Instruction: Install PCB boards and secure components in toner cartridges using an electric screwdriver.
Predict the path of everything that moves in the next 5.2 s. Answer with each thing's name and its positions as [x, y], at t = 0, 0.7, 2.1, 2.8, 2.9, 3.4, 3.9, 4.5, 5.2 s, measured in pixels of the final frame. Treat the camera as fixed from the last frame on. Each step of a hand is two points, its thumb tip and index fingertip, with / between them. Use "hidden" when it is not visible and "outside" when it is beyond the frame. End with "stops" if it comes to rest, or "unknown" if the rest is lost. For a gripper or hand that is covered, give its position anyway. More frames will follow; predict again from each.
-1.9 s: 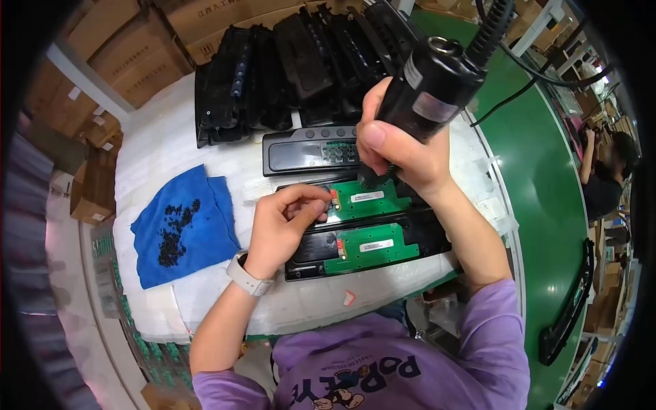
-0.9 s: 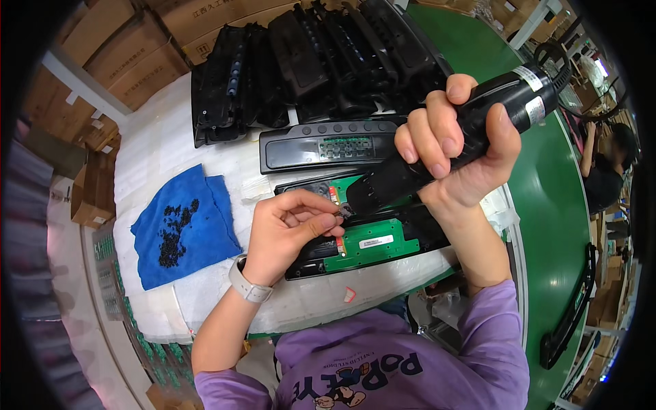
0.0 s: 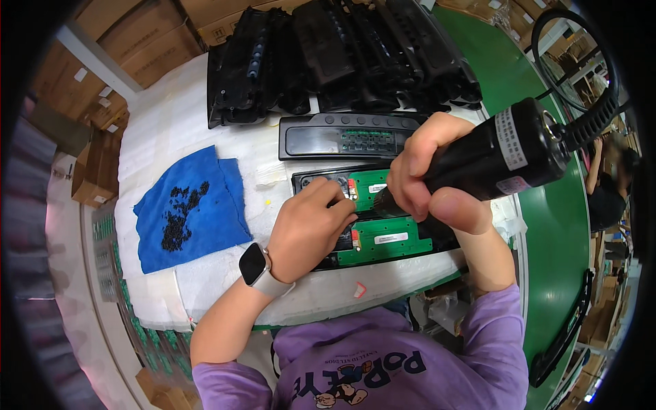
black electric screwdriver: [477, 162] [446, 199] [503, 206] [531, 167] [533, 168] [514, 184] [520, 200] [525, 109] [485, 100]
left hand: [348, 217]/[347, 211] [354, 219]/[350, 213] [195, 190]/[194, 184] [344, 176]/[358, 180] [351, 193]/[363, 197] [357, 207]/[371, 207] [359, 211]/[372, 211] [349, 209]/[350, 204] [311, 174]/[322, 169]
right hand: [421, 205]/[418, 163] [399, 244]/[397, 200] [484, 274]/[474, 201] [590, 189]/[554, 127] [593, 191]/[559, 132] [583, 205]/[544, 144] [575, 249]/[548, 174] [494, 112]/[467, 91] [444, 101]/[443, 115]

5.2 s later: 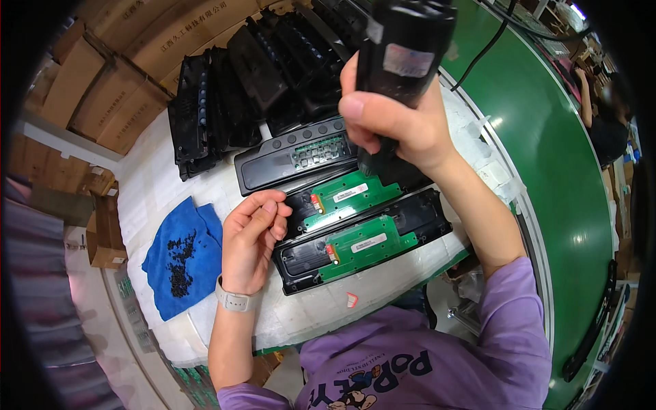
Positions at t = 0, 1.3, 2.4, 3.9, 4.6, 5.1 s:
black electric screwdriver: [398, 72] [427, 117] [461, 91] [461, 160] [480, 157] [455, 176]
left hand: [271, 202]/[282, 194] [307, 230]/[312, 218] [237, 195]/[254, 179] [312, 224]/[314, 227] [268, 212]/[266, 197] [267, 202]/[274, 200]
right hand: [344, 96]/[356, 109] [455, 74]/[411, 74] [455, 75]/[395, 71] [558, 153]/[484, 96] [439, 207]/[424, 155] [381, 238]/[393, 181]

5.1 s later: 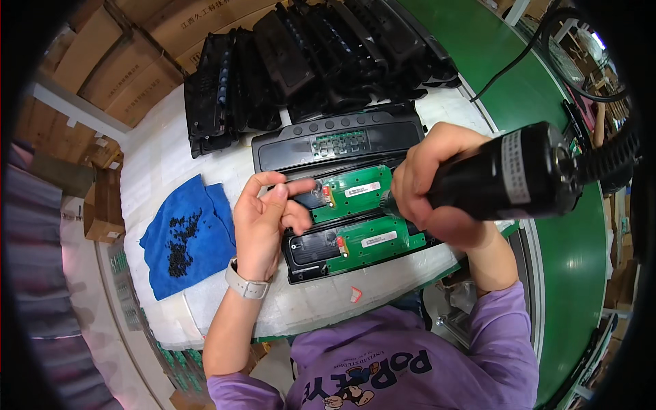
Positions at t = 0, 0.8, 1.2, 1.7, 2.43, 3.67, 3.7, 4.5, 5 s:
black electric screwdriver: [482, 179] [499, 158] [489, 166] [489, 176] [509, 141] [490, 138] [493, 141] [559, 155] [531, 135]
black plastic panel with green circuit board: [354, 193] [354, 193] [354, 193] [354, 193] [357, 194] [353, 193] [353, 192] [344, 121] [340, 119]
black plastic panel with green circuit board: [370, 241] [370, 241] [370, 241] [370, 241] [370, 241] [370, 241] [370, 241] [370, 241] [371, 226]
left hand: [282, 187]/[289, 186] [303, 193]/[300, 189] [339, 221]/[344, 225] [342, 226]/[351, 224] [335, 225]/[324, 202] [331, 226]/[333, 212] [330, 225]/[333, 212] [316, 153]/[310, 136] [359, 262]/[367, 235]
right hand: [410, 230]/[422, 178] [553, 161]/[501, 116] [562, 145]/[521, 103] [560, 182]/[507, 133] [546, 129]/[499, 101] [428, 169]/[442, 145] [429, 169]/[443, 146] [595, 173]/[568, 137] [553, 132]/[510, 107]

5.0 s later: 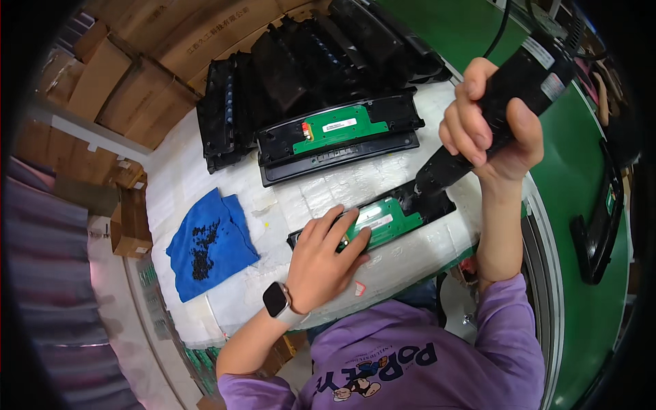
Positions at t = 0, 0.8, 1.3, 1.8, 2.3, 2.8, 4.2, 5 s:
black electric screwdriver: [497, 113] [422, 166] [414, 160] [412, 158] [410, 143] [396, 171] [363, 124] [340, 144]
black plastic panel with green circuit board: [371, 223] [347, 211] stops
handful of small black screws: hidden hidden hidden [203, 240] [237, 236] [289, 230] hidden hidden
left hand: [363, 258]/[367, 233] [369, 249]/[361, 228] [219, 238]/[211, 233] [201, 234]/[202, 234] [276, 192]/[289, 196] [308, 221]/[313, 223] [267, 206]/[281, 198] [306, 216]/[307, 211]
right hand: [521, 105]/[470, 89] [489, 129]/[435, 119] [464, 129]/[419, 124] [452, 131]/[410, 130] [470, 92]/[403, 79] [484, 147]/[402, 109] [327, 142]/[325, 136] [286, 193]/[295, 176]

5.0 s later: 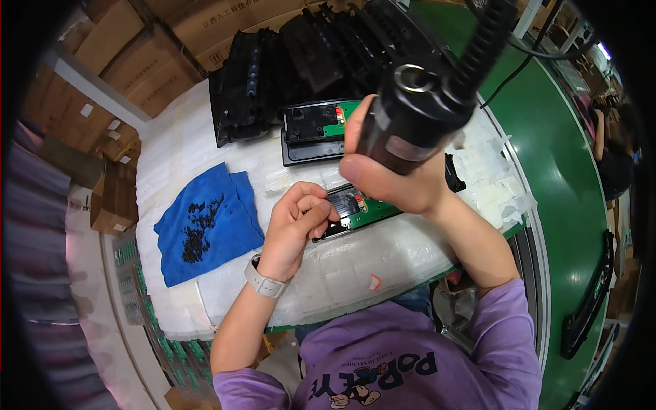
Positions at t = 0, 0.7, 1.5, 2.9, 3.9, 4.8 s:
black electric screwdriver: [410, 123] [461, 147] [448, 152] [473, 152] [475, 106] [483, 122]
left hand: [326, 200]/[328, 196] [321, 195]/[341, 216] [310, 195]/[341, 195] [337, 214]/[348, 216] [299, 194]/[312, 186] [319, 196]/[321, 192]
right hand: [342, 163]/[355, 146] [526, 123]/[477, 90] [510, 119]/[464, 100] [533, 135]/[486, 105] [437, 107]/[424, 96] [481, 127]/[440, 98]

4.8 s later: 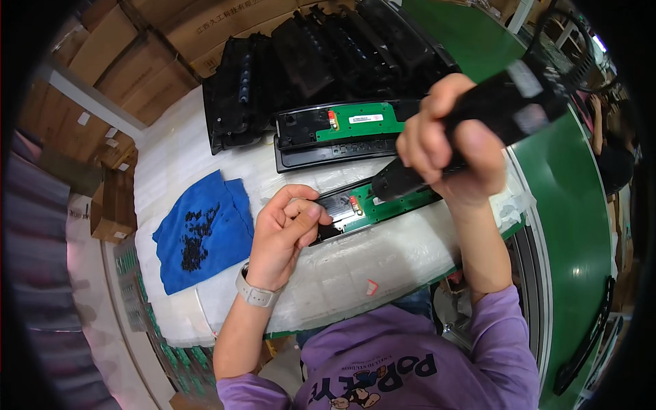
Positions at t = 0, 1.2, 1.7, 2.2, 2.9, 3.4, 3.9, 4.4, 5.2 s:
black electric screwdriver: [477, 123] [465, 160] [458, 128] [433, 140] [472, 161] [468, 169] [462, 160] [470, 148] [458, 173]
left hand: [313, 202]/[315, 198] [336, 226]/[341, 218] [269, 197]/[278, 186] [288, 192]/[306, 197] [327, 217]/[327, 212] [333, 220]/[338, 225] [345, 230]/[336, 240] [300, 198]/[308, 204] [319, 206]/[328, 201]
right hand: [474, 129]/[431, 100] [528, 143]/[469, 114] [410, 150]/[401, 126] [360, 189]/[373, 159] [541, 139]/[496, 110] [540, 165]/[487, 129] [508, 119]/[459, 106] [420, 186]/[410, 144] [379, 222]/[387, 188]

